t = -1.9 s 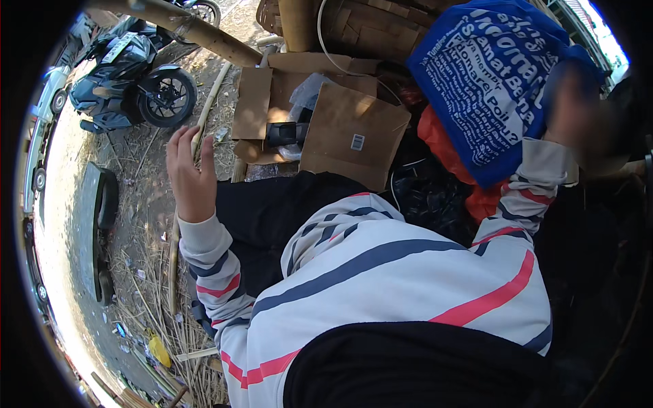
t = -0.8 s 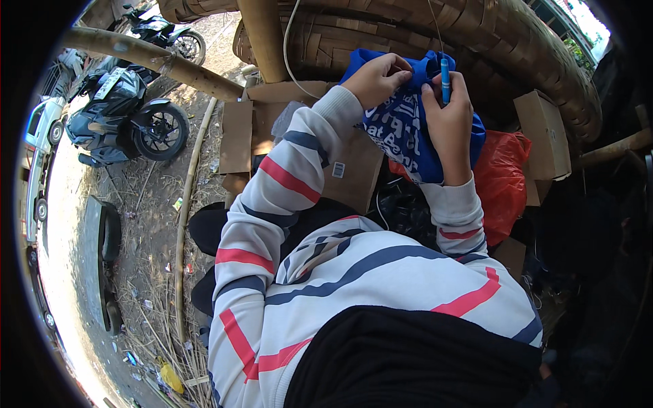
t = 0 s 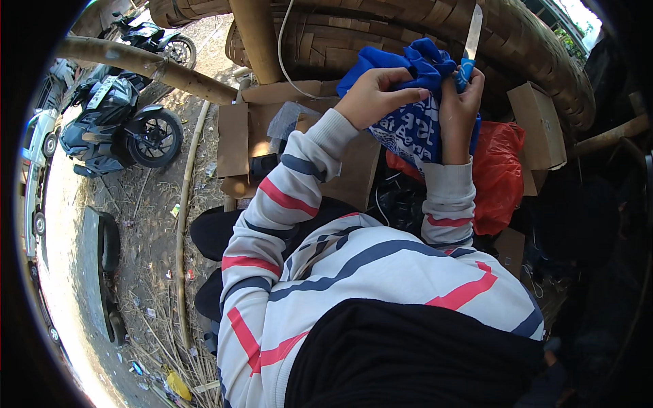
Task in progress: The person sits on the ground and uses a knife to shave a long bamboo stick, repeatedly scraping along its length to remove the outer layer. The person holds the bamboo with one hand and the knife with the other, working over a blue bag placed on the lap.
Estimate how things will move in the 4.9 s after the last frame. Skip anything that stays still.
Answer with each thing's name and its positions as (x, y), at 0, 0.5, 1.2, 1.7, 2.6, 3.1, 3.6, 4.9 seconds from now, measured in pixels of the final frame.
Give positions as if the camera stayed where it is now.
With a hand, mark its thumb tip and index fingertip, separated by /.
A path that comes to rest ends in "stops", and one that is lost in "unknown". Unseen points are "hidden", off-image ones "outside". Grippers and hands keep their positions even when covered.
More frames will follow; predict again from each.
blue fabric tote bag: (406, 117) (387, 122) (377, 131) (360, 126) (351, 123) (342, 134) (347, 137) (360, 123)
knife with blue handle: (468, 55) (425, 52) (395, 27) (366, 32) (390, 30) (345, 55) (344, 40) (402, 46)
left hand: (426, 100)/(417, 98) (389, 77)/(383, 80) (348, 63)/(344, 51) (327, 57)/(315, 45) (326, 54)/(305, 43) (299, 54)/(289, 42) (327, 78)/(323, 57) (338, 93)/(335, 83)
right hand: (442, 74)/(460, 68) (409, 82)/(416, 62) (381, 73)/(382, 52) (367, 62)/(362, 54) (359, 52)/(355, 48) (317, 63)/(328, 71) (333, 58)/(339, 57) (371, 70)/(372, 54)

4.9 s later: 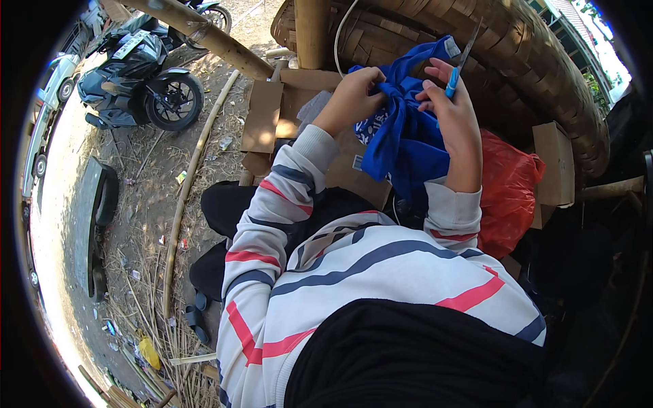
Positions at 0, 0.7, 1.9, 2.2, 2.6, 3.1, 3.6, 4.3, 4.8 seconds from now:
blue fabric tote bag: (403, 128) (422, 121) (362, 164) (371, 158) (371, 153) (369, 132) (344, 152) (359, 139) (358, 137)
knife with blue handle: (459, 66) (532, 112) (320, 151) (356, 94) (389, 79) (451, 46) (329, 113) (416, 47) (447, 68)
left hand: (387, 94)/(385, 84) (324, 49)/(329, 52) (331, 161)/(331, 147) (356, 172)/(345, 153) (358, 166)/(350, 146) (307, 154)/(306, 121) (316, 150)/(341, 159) (346, 139)/(336, 110) (363, 218)/(356, 214)
right hand: (427, 81)/(429, 65) (519, 101)/(514, 103) (339, 150)/(330, 138) (351, 125)/(352, 115) (372, 115)/(382, 105) (432, 56)/(439, 57) (331, 125)/(337, 116) (399, 61)/(405, 56) (433, 81)/(435, 78)

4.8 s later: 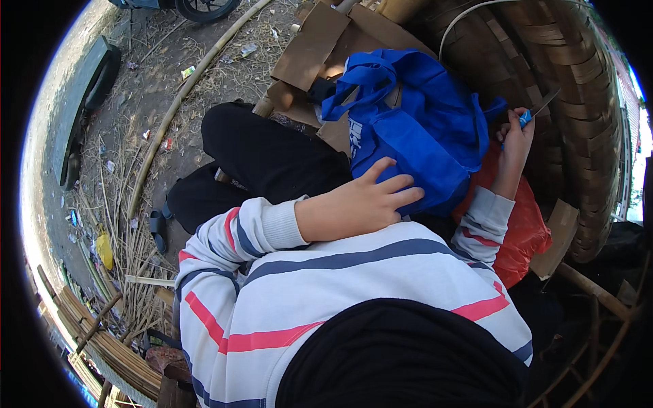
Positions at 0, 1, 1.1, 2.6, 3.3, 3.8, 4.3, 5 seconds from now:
blue fabric tote bag: (418, 128) (419, 135) (413, 133) (410, 144) (600, 245) outside (95, 327) (177, 253)
knife with blue handle: (533, 112) hidden hidden (524, 155) hidden hidden hidden hidden
closed brown cardboard box: hidden hidden hidden hidden (405, 118) (424, 136) (374, 119) (374, 119)
left hand: (390, 225)/(384, 217) (381, 129)/(355, 112) (379, 130)/(354, 113) (383, 144)/(383, 147) (368, 119)/(384, 126) (415, 145)/(409, 144) (132, 239)/(116, 220) (247, 220)/(219, 209)
right hand: (512, 113)/(515, 111) (480, 151)/(466, 151) (481, 152)/(468, 153) (516, 173)/(511, 171) (608, 271)/(611, 265) (348, 302)/(335, 268) unknown

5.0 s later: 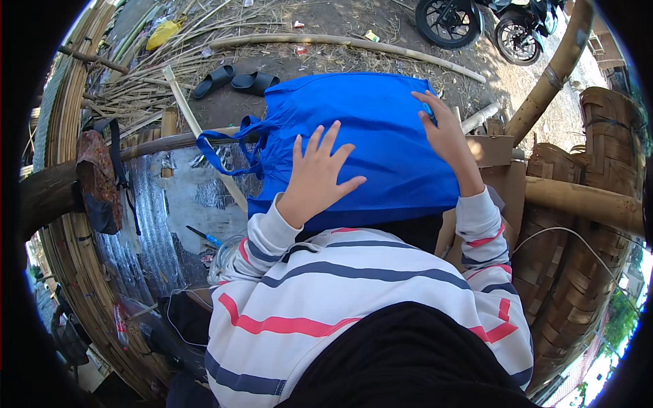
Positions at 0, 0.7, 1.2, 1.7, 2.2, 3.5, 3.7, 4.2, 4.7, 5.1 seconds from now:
knife with blue handle: hidden (484, 22) (493, 23) (277, 222) (378, 196) (403, 70) (405, 67) (381, 124) (387, 117) (370, 116)
long split bamboo strip: (214, 158) (214, 158) (214, 158) (214, 158) (214, 158) (166, 159) (235, 122) (368, 136) (371, 141) (362, 136)
left hand: (353, 185)/(345, 151) (440, 156)/(441, 129) (482, 305)/(467, 292) (246, 10)/(250, 12) (283, 29)/(287, 24) (167, 143)/(182, 152) (240, 101)/(252, 122) (368, 155)/(352, 169) (368, 173)/(351, 187) (363, 169)/(347, 185)
right hand: (423, 116)/(419, 98) (469, 24)/(460, 22) (500, 12)/(497, 10) (268, 228)/(277, 216) (354, 241)/(372, 237) (398, 84)/(401, 93) (404, 83)/(408, 91) (387, 138)/(404, 144) (387, 133)/(407, 135) (376, 136)/(399, 137)

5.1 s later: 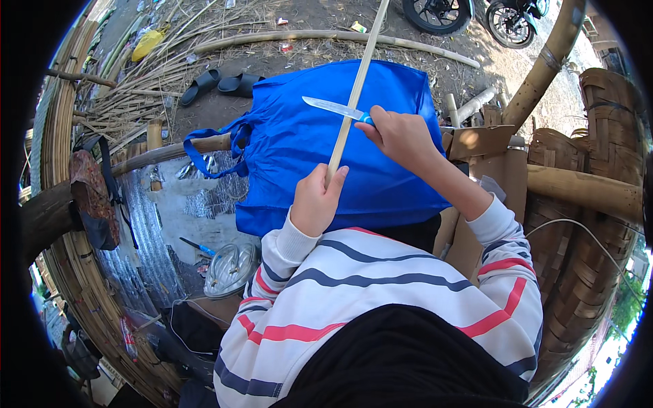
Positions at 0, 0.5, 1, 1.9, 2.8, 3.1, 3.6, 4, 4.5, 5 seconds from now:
knife with blue handle: (349, 112) (393, 68) (370, 110) (381, 90) (418, 41) (434, 33) (408, 39) (422, 34) (408, 29) (424, 17)
long split bamboo strip: (344, 135) (348, 141) (353, 135) (357, 143) (373, 136) (372, 132) (368, 120) (372, 121) (370, 119) (382, 120)
left hand: (346, 171)/(331, 189) (347, 182)/(332, 201) (351, 182)/(333, 199) (353, 193)/(332, 204) (356, 199)/(337, 209) (355, 196)/(336, 208) (355, 197)/(337, 207) (355, 197)/(339, 210) (352, 197)/(339, 209) (356, 201)/(344, 211)
right hand: (358, 134)/(383, 132) (388, 98)/(411, 101) (387, 113)/(410, 112) (393, 96)/(418, 94) (419, 51)/(439, 59) (430, 52)/(449, 59) (422, 49)/(439, 51) (441, 27)/(458, 30) (426, 38)/(442, 32) (445, 20)/(464, 23)

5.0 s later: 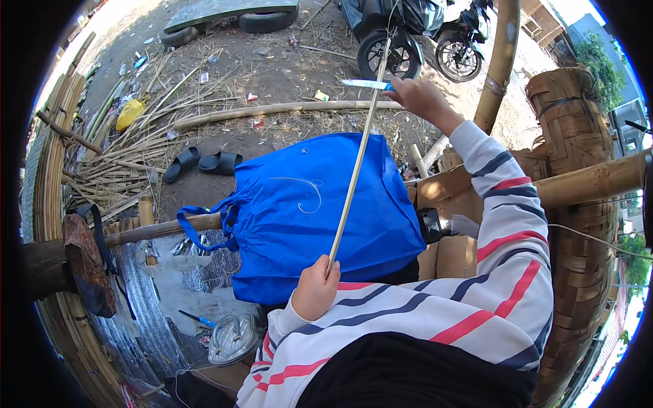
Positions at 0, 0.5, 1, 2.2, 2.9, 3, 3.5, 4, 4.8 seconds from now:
knife with blue handle: (377, 85) (386, 67) (359, 89) (343, 137) (365, 112) (351, 117) (376, 78) (380, 83) (403, 75)
long split bamboo strip: (351, 192) (344, 187) (310, 184) (317, 198) (334, 194) (327, 188) (340, 193) (340, 193) (350, 199)
left hand: (340, 263)/(331, 273) (332, 258)/(325, 268) (307, 253)/(292, 255) (303, 239)/(309, 264) (316, 246)/(324, 270) (311, 246)/(319, 268) (319, 248)/(326, 271) (320, 247)/(327, 270) (328, 252)/(332, 275)
right hand: (396, 84)/(413, 81) (394, 79)/(407, 86) (352, 93)/(333, 112) (354, 151)/(376, 150) (366, 138)/(389, 136) (357, 144)/(382, 142) (370, 101)/(392, 107) (379, 104)/(398, 109) (370, 140)/(387, 133)

